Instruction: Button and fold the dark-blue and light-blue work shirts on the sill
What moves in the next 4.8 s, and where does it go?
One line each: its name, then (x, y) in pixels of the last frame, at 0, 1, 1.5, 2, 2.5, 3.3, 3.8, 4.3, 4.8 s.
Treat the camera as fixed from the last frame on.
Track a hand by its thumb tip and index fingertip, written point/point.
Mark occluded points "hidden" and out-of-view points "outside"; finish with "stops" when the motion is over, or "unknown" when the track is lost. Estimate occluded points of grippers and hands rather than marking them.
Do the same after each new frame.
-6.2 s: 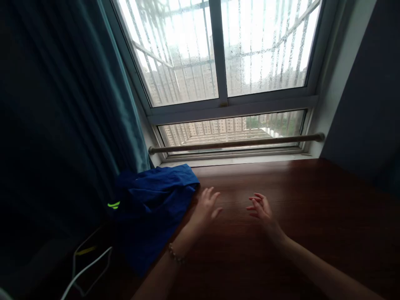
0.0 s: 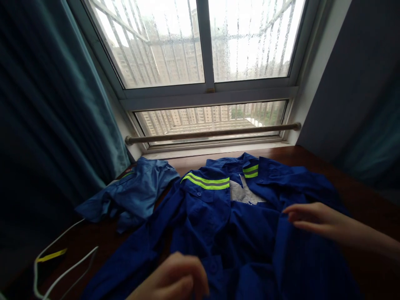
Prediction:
dark-blue work shirt with reflective stripes: (234, 238) (227, 208) (226, 209) (227, 209) (227, 208) (226, 204) (227, 213) stops
right hand: (300, 228)/(286, 215) (235, 175)/(235, 175) (232, 174)/(231, 176) (232, 168)/(232, 169) (228, 167)/(227, 163) (228, 168)/(228, 165) (226, 173)/(226, 169) stops

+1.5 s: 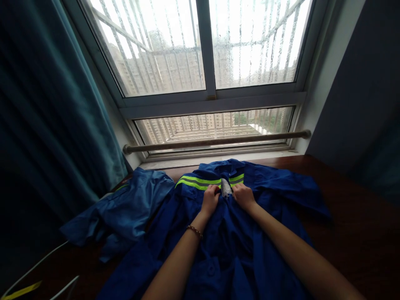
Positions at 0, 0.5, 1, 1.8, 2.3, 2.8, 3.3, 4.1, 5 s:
dark-blue work shirt with reflective stripes: (229, 233) (230, 233) (230, 234) (229, 228) (230, 240) (230, 244) (230, 241) (230, 242) (231, 244)
left hand: (218, 193)/(221, 190) (219, 190)/(219, 191) (227, 185)/(224, 184) (227, 185)/(225, 183) (229, 189)/(226, 189) unknown
right hand: (236, 190)/(234, 191) (235, 183)/(236, 183) (231, 182)/(230, 178) (231, 183)/(231, 179) (228, 189)/(229, 184) (226, 194)/(228, 188) (228, 193)/(229, 186) (228, 192)/(229, 189) (228, 191)/(234, 188)

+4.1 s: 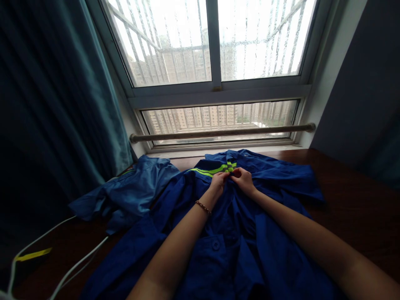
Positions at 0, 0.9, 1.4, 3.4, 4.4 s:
dark-blue work shirt with reflective stripes: (233, 223) (233, 224) (232, 223) (241, 223) (240, 232)
left hand: (230, 173)/(228, 174) (230, 172)/(229, 170) (231, 173)/(225, 170) (226, 199)/(227, 195) (228, 205)/(228, 202)
right hand: (231, 176)/(232, 173) (232, 173)/(237, 172) (234, 170)/(235, 170) (351, 189)/(361, 196) unknown

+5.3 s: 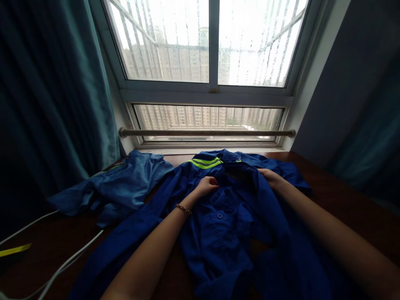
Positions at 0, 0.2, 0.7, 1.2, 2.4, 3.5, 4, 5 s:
left hand: (219, 187)/(218, 186) (220, 187)/(219, 186) (220, 187)/(218, 186) (221, 184)/(217, 183) (230, 188)/(227, 189) (228, 189)/(226, 186) (227, 188)/(224, 185) (225, 186)/(220, 183)
right hand: (251, 173)/(250, 177) (252, 178)/(250, 176) (279, 209)/(275, 209) (269, 235)/(268, 239) (235, 177)/(236, 178) (230, 185)/(225, 186) (229, 185)/(225, 185) (226, 190)/(229, 184)

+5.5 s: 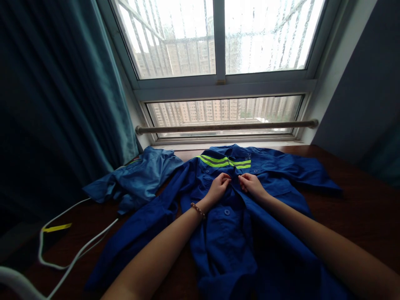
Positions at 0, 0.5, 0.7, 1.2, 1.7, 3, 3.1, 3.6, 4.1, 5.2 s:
dark-blue work shirt with reflective stripes: (242, 215) (233, 198) (234, 191) (236, 197) (235, 195) (218, 211) (218, 213) (231, 227) (233, 217) (241, 223)
left hand: (232, 181)/(232, 180) (223, 172)/(226, 168) (222, 171)/(223, 166) (233, 258)/(242, 237) (146, 230)/(167, 200) (182, 279)/(196, 253) (172, 270)/(186, 251) (221, 290)/(218, 299) (233, 212)/(232, 207) (243, 204)/(236, 200)
right hand: (237, 176)/(239, 181) (247, 196)/(242, 189) (249, 182)/(246, 180) (248, 177)/(247, 175) (251, 174)/(249, 174) (252, 225)/(251, 216) (266, 232)/(259, 229) outside (237, 208)/(241, 200) (244, 195)/(243, 193)

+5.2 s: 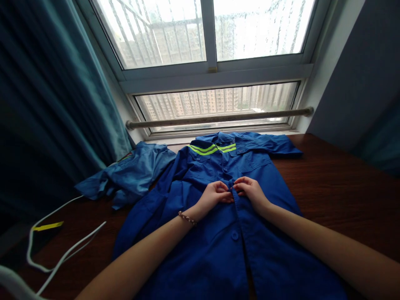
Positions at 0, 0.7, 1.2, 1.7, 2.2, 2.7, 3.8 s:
dark-blue work shirt with reflective stripes: (233, 212) (231, 212) (231, 212) (231, 212) (231, 212) (229, 207) (225, 194)
left hand: (234, 194)/(228, 191) (228, 186)/(227, 185) (230, 188)/(226, 189) (228, 188)/(223, 187) (229, 191)/(220, 185) (229, 187)/(224, 182) (225, 204)/(225, 197)
right hand: (236, 185)/(235, 183) (231, 188)/(229, 186) (231, 190)/(229, 188) (231, 189)/(229, 187) (230, 186)/(230, 188) (231, 182)/(232, 184) (230, 212)/(230, 187)

